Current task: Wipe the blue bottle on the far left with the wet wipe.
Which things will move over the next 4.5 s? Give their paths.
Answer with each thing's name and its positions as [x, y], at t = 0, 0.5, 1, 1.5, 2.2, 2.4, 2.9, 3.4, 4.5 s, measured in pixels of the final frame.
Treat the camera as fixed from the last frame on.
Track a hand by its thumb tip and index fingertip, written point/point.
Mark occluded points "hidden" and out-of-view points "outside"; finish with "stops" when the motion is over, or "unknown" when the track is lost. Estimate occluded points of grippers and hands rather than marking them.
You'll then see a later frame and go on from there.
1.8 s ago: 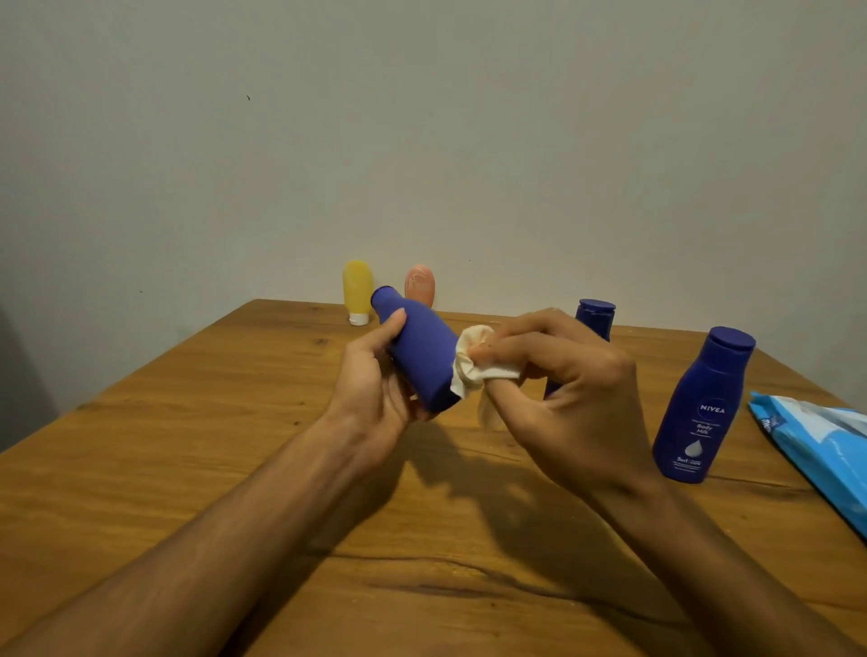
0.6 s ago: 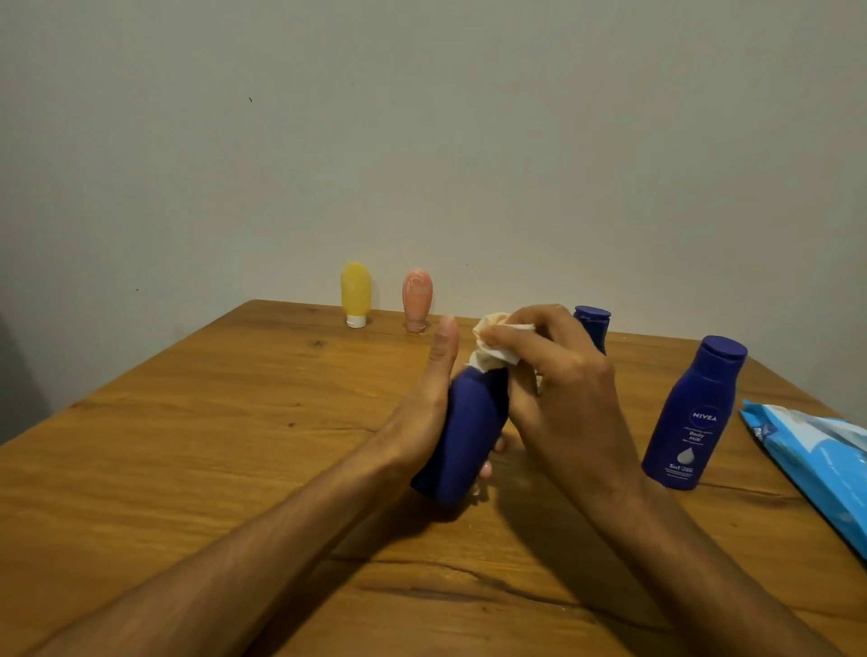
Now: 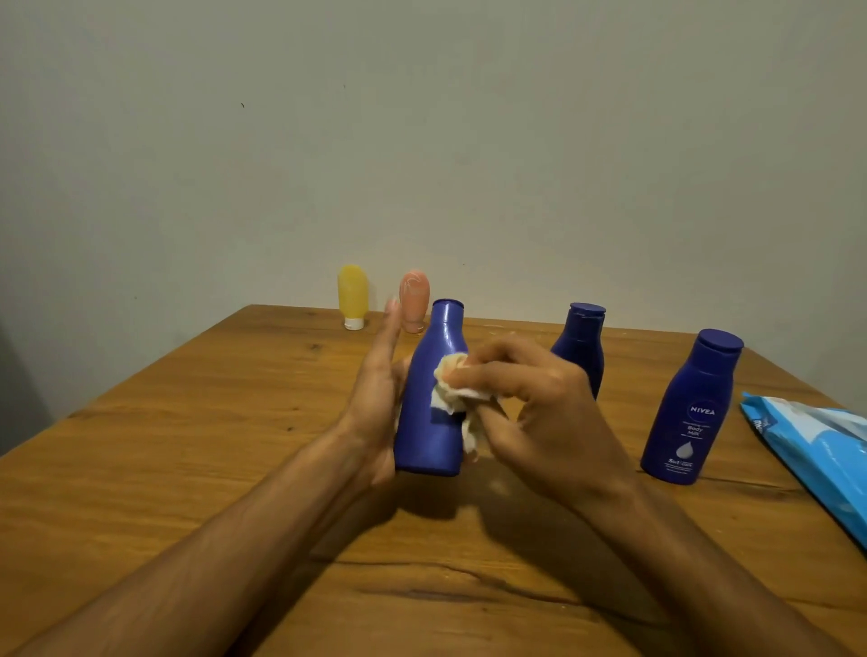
plain dark blue lotion bottle: [432, 390] [411, 385] [433, 394] [444, 402] [447, 385] [448, 351] [445, 369] stops
crumpled white wet wipe: [457, 386] [428, 396] [443, 388] [479, 357] [503, 347] [505, 339] [493, 340] [495, 345] [518, 327]
left hand: [410, 297]/[476, 367] [446, 324]/[446, 341] [440, 330]/[492, 335] [455, 340]/[496, 357] [486, 367]/[486, 324] [489, 367]/[468, 308] [474, 390]/[472, 324] [471, 390]/[465, 325] [478, 387]/[469, 323]
right hand: [466, 397]/[448, 373] [439, 411]/[423, 386] [449, 405]/[437, 375] [487, 365]/[478, 340] [509, 344]/[506, 325] [522, 330]/[518, 313] [495, 346]/[486, 319] [500, 351]/[491, 321] [530, 321]/[527, 296]

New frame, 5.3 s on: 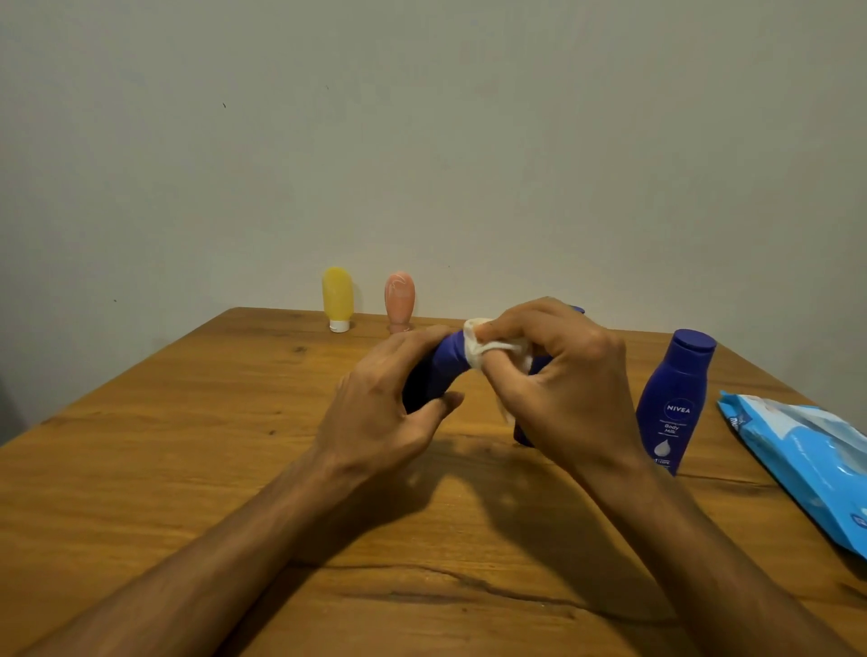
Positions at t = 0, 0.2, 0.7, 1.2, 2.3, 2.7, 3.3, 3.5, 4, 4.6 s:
plain dark blue lotion bottle: [432, 374] [426, 362] [435, 377] [435, 379] [448, 417] [430, 385] [409, 369] [396, 379] [383, 368] [387, 371]
crumpled white wet wipe: [486, 344] [503, 335] [483, 339] [458, 349] [468, 348] [458, 370] [414, 433] [454, 424] [431, 397] [469, 390]
left hand: [464, 395]/[455, 329] [460, 386]/[445, 323] [468, 400]/[461, 329] [474, 368]/[442, 304] [494, 393]/[471, 337] [438, 329]/[463, 331] [408, 329]/[438, 348] [384, 334]/[423, 364] [369, 328]/[391, 351] [378, 327]/[373, 338]
right hand: [483, 343]/[481, 328] [511, 319]/[509, 299] [487, 343]/[478, 318] [462, 351]/[451, 320] [475, 369]/[461, 333] [459, 364]/[449, 338] [419, 430]/[396, 412] [456, 414]/[440, 402] [431, 423]/[428, 398] [469, 390]/[462, 375]

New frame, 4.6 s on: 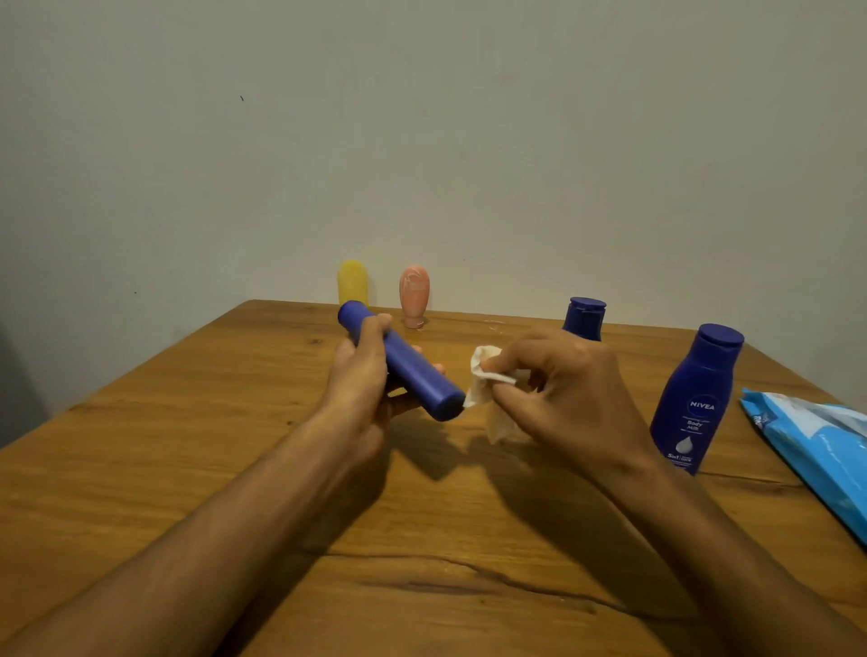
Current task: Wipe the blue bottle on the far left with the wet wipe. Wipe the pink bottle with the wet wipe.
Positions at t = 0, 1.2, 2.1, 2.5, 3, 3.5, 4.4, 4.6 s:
plain dark blue lotion bottle: [404, 363] [471, 346] [476, 359] stops
crumpled white wet wipe: [488, 382] [471, 482] [472, 485] [399, 450] [356, 372] [353, 348] stops
small pink squeeze bottle: [415, 295] [415, 295] [415, 295] [415, 295] [415, 295] [415, 295] [397, 295] [377, 294]
left hand: [395, 318]/[390, 330] [519, 346]/[452, 285] [519, 382]/[442, 321] [390, 373]/[370, 339] [384, 342]/[375, 321] [411, 318]/[389, 311] [398, 320]/[390, 316] [385, 321]/[377, 319]
right hand: [487, 382]/[480, 367] [462, 480]/[457, 473] [463, 474]/[456, 465] [388, 454]/[379, 432] [350, 368]/[351, 355] [349, 349]/[347, 331] [344, 353]/[342, 339] [352, 356]/[347, 339]

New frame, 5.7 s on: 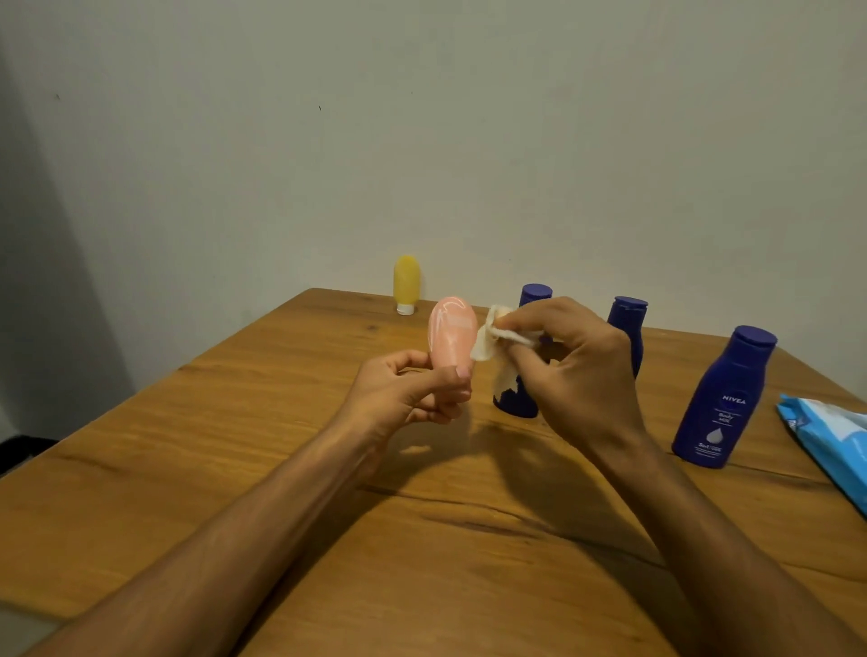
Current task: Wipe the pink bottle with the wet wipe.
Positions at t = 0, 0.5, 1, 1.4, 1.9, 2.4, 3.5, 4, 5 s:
crumpled white wet wipe: [496, 339] [495, 345] [484, 354] [487, 350] [530, 344] [504, 386] [594, 338] [524, 370] [483, 379]
small pink squeeze bottle: [451, 344] [466, 345] [481, 364] [488, 380] [505, 376] [506, 364] [529, 389] [510, 383] [493, 361]
left hand: [466, 378]/[450, 367] [479, 392]/[465, 375] [487, 404]/[472, 384] [501, 414]/[479, 386] [506, 415]/[491, 396] [503, 403]/[492, 389] [523, 446]/[505, 413] [505, 425]/[499, 408] [498, 412]/[484, 387]
right hand: [508, 335]/[501, 317] [500, 360]/[488, 333] [496, 363]/[484, 339] [496, 364]/[488, 342] [542, 349]/[539, 326] [507, 394]/[500, 376] [592, 330]/[588, 312] [542, 373]/[525, 354] [504, 403]/[479, 382]

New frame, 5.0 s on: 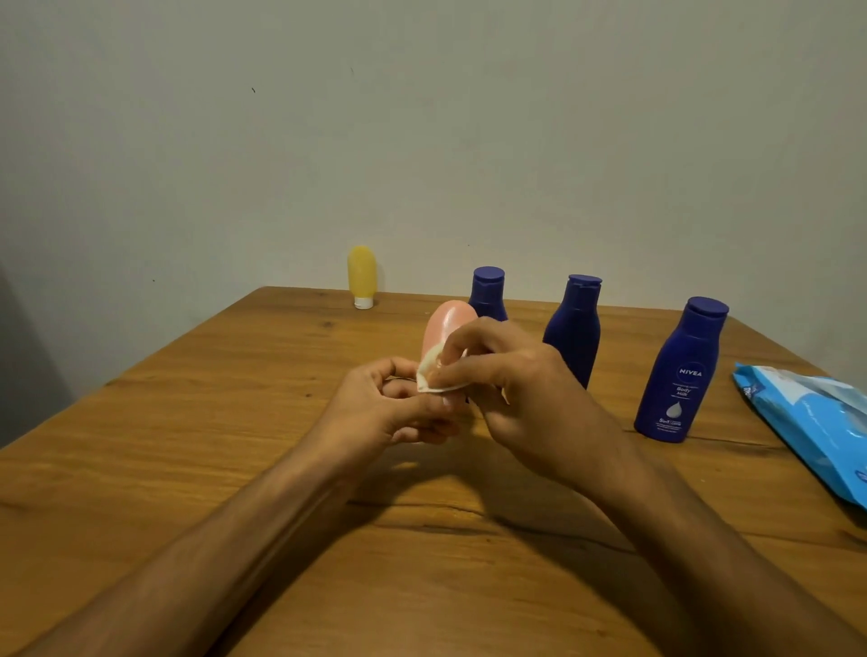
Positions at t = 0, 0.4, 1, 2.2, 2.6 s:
crumpled white wet wipe: [433, 371] [491, 368] [464, 345] stops
small pink squeeze bottle: [444, 351] [435, 340] [456, 366] [466, 380] [465, 375]
left hand: [452, 406]/[440, 379] [438, 383]/[430, 366] [459, 415]/[448, 389] stops
right hand: [458, 395]/[430, 375] [499, 377]/[480, 358] [480, 377]/[464, 349] [492, 367]/[476, 335] [481, 397]/[468, 353]

